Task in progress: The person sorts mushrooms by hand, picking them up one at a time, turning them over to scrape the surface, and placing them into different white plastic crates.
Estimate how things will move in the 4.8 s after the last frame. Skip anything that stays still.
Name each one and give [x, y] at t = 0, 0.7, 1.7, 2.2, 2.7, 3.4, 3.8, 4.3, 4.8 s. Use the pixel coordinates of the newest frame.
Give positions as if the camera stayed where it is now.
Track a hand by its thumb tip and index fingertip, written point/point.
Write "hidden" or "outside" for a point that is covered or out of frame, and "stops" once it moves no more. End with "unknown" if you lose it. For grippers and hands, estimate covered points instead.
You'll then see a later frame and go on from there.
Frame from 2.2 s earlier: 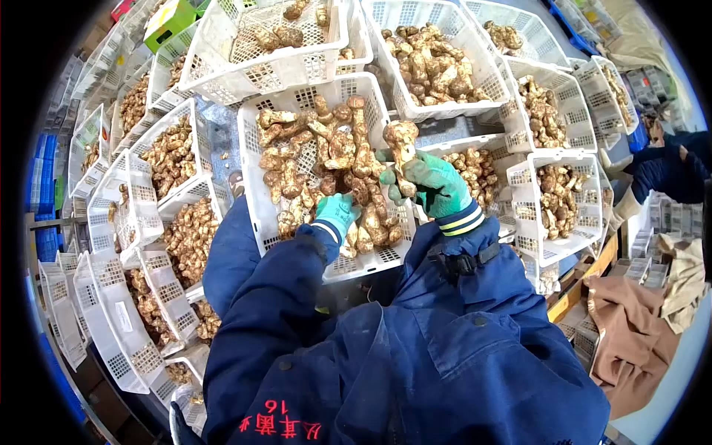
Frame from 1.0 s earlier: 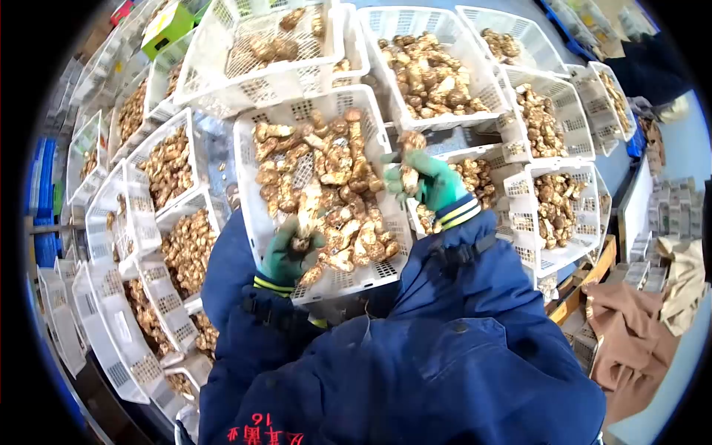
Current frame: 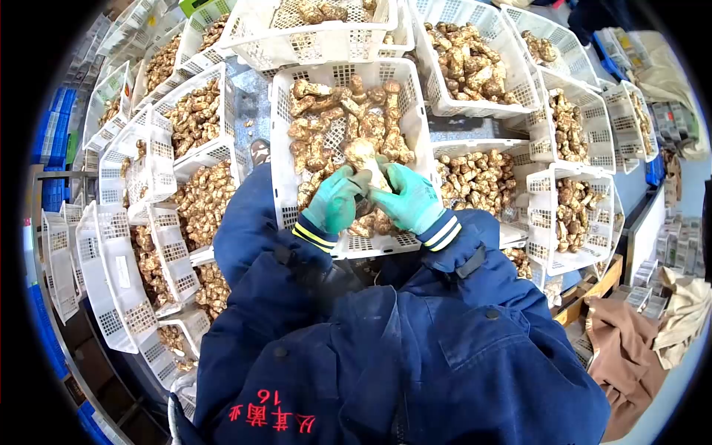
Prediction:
pale-stemmed matsutake mushroom: [367, 166] [361, 172] [407, 165] [543, 133] hidden hidden hidden hidden hidden
white-stemmed matsutake mushroom: hidden hidden hidden hidden hidden [400, 167] [476, 143] hidden hidden
curved pale matsutake mushroom: hidden hidden hidden hidden hidden hidden hidden [361, 184] [405, 162]
left hand: [358, 186]/[371, 174] [363, 178]/[371, 168] [331, 177]/[333, 170] [350, 213]/[348, 188] [359, 212]/[356, 192] [358, 197]/[360, 183] [354, 231]/[357, 222] [358, 190]/[367, 184] [372, 184]/[377, 152]
right hand: [372, 193]/[377, 167] [367, 215]/[380, 202] [418, 178]/[396, 172] [555, 140]/[544, 134] [440, 146]/[428, 144] [417, 174]/[406, 174] [488, 150]/[474, 148] [418, 153]/[407, 150] [433, 150]/[417, 146]

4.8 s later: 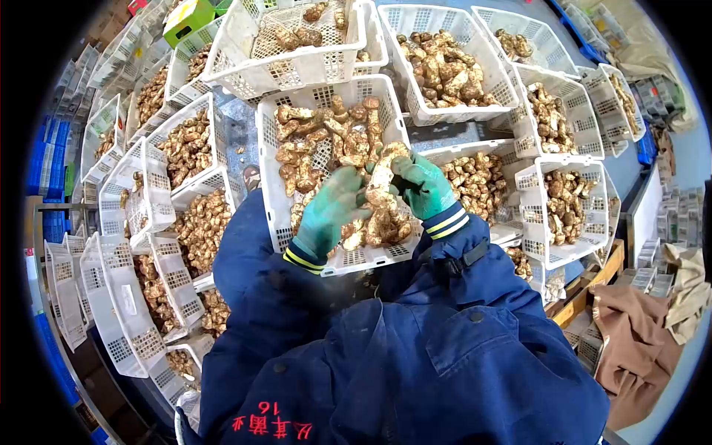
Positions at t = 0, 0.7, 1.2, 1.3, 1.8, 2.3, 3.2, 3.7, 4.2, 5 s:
curved pale matsutake mushroom: [383, 176] [452, 144] [470, 150] [493, 141] hidden hidden hidden hidden hidden hidden
brown-capped matsutake mushroom: hidden hidden hidden hidden [352, 167] [385, 166] hidden hidden hidden hidden
mottled matsutake mushroom: hidden hidden hidden hidden hidden hidden hidden [307, 171] [304, 175] [361, 190]
left hand: [352, 199]/[356, 169] [346, 210]/[345, 199] [351, 178]/[350, 155] [351, 184]/[346, 159] [348, 169]/[346, 167] [361, 187]/[378, 192] [308, 172]/[285, 155] [316, 184]/[299, 182] [307, 170]/[310, 164] [364, 190]/[367, 199]
right hand: [408, 161]/[393, 159] [456, 146]/[446, 145] [475, 159]/[468, 156] [500, 140]/[491, 139] [453, 136]/[440, 137] [390, 155]/[368, 156] [466, 111]/[447, 109] [403, 146]/[390, 149] [369, 185]/[372, 170] [375, 204]/[360, 175]

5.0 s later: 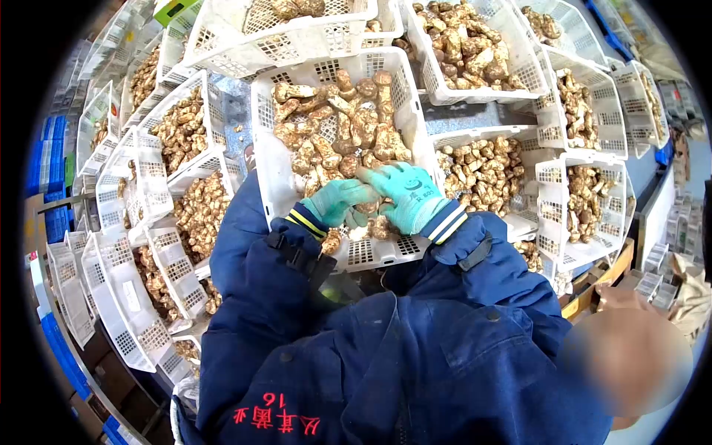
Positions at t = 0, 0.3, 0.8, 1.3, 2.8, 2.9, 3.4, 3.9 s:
mottled matsutake mushroom: [368, 189] [407, 169] [418, 151] [497, 146] hidden hidden hidden hidden
slender round-capped matsutake mushroom: hidden hidden hidden [347, 182] [441, 160] [457, 144] [501, 78] hidden
left hand: [372, 191]/[375, 198] [325, 158]/[324, 135] [318, 154]/[327, 140] [347, 168]/[342, 164] [337, 193]/[332, 180] [344, 191]/[331, 167] [352, 194]/[334, 156] [352, 187]/[332, 154]
right hand: [384, 206]/[368, 171] [414, 187]/[410, 185] [428, 165]/[410, 159] [505, 148]/[491, 146] [457, 161]/[430, 155] [465, 139]/[446, 136] [509, 69]/[501, 68] [423, 146]/[420, 135]

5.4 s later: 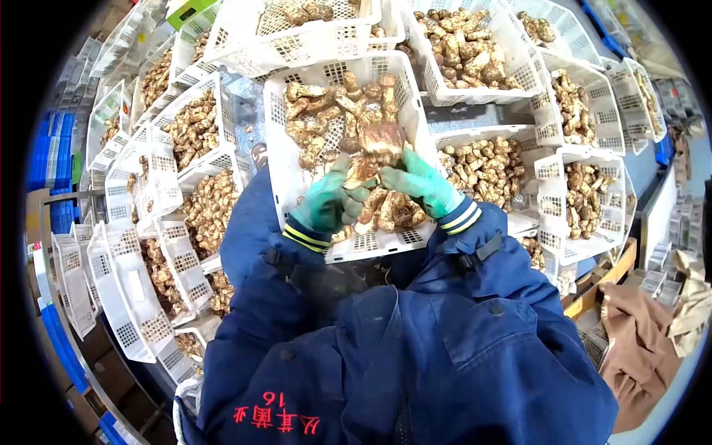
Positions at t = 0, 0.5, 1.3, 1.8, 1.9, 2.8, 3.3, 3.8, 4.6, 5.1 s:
large dark-capped matsutake mushroom: [375, 151] [378, 152] [377, 179] [361, 177] [336, 186] [307, 258] [240, 259] [174, 266] [167, 299] [188, 311]
left hand: [342, 168]/[354, 158] [333, 162]/[353, 164] [361, 174]/[356, 132] [368, 190]/[367, 164] [357, 193]/[352, 163] [319, 277]/[328, 245] [275, 261]/[259, 217] [199, 262]/[168, 256] [164, 300]/[176, 276] [193, 320]/[206, 272]
right hand: [391, 175]/[381, 156] [392, 171]/[390, 153] [390, 207]/[384, 199] [376, 210]/[373, 205] [361, 218]/[354, 220] [349, 286]/[338, 277] [340, 271]/[333, 272] [333, 258]/[331, 263] [320, 264]/[318, 263] [232, 291]/[224, 253]

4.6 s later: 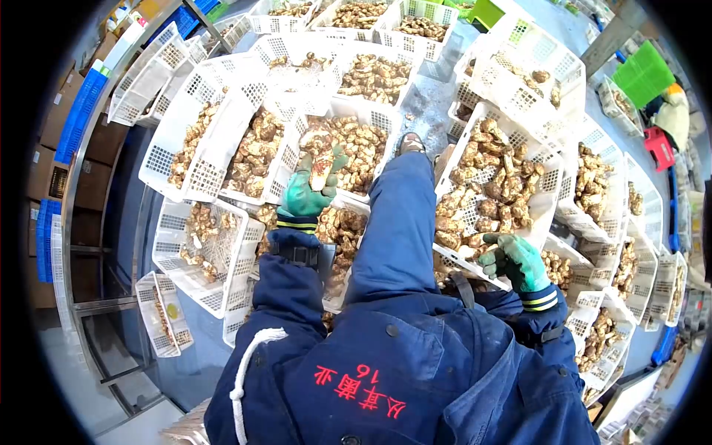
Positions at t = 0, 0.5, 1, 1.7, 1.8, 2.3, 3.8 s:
large dark-capped matsutake mushroom: [320, 157] [438, 178] [489, 218] [277, 126] [290, 125] hidden hidden
thick matsutake mushroom: hidden hidden hidden [502, 250] [502, 250] hidden [539, 214]
left hand: [308, 155]/[339, 151] [414, 188]/[438, 172] [461, 219]/[479, 211] [271, 133]/[278, 132] [309, 125]/[320, 125] [483, 183]/[489, 188] [516, 208]/[524, 205]
right hand: [511, 238]/[491, 240] [497, 200]/[495, 175] [494, 204]/[500, 175] [515, 246]/[515, 239] [500, 243]/[500, 229] [474, 241]/[475, 235] [539, 238]/[548, 209]

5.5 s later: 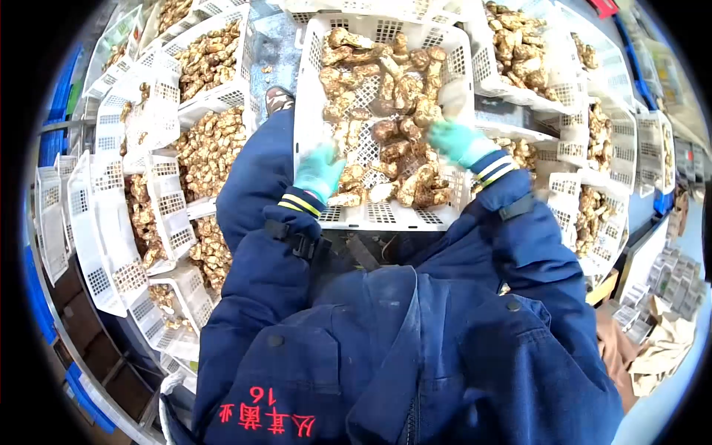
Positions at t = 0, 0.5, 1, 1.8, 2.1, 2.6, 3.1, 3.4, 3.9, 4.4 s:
long thick-stemmed matsutake mushroom: hidden hidden [379, 104] [446, 119] [455, 118] [434, 137] [418, 239] [414, 247] [405, 264] [406, 252]
left hand: [344, 162]/[339, 144] [358, 179]/[358, 176] [352, 131]/[355, 103] [354, 163]/[339, 131] [340, 165]/[338, 143] [408, 137]/[410, 98] [421, 198]/[445, 170] [416, 223]/[420, 177] [336, 187]/[358, 174] [359, 197]/[355, 182]
right hand: [431, 138]/[421, 127] [417, 159]/[419, 156] [410, 153]/[396, 136] [453, 129]/[444, 125] [481, 119]/[443, 112] [443, 146]/[432, 122] [412, 261]/[420, 201] [407, 270]/[413, 212] [404, 292]/[409, 232] [401, 277]/[406, 217]

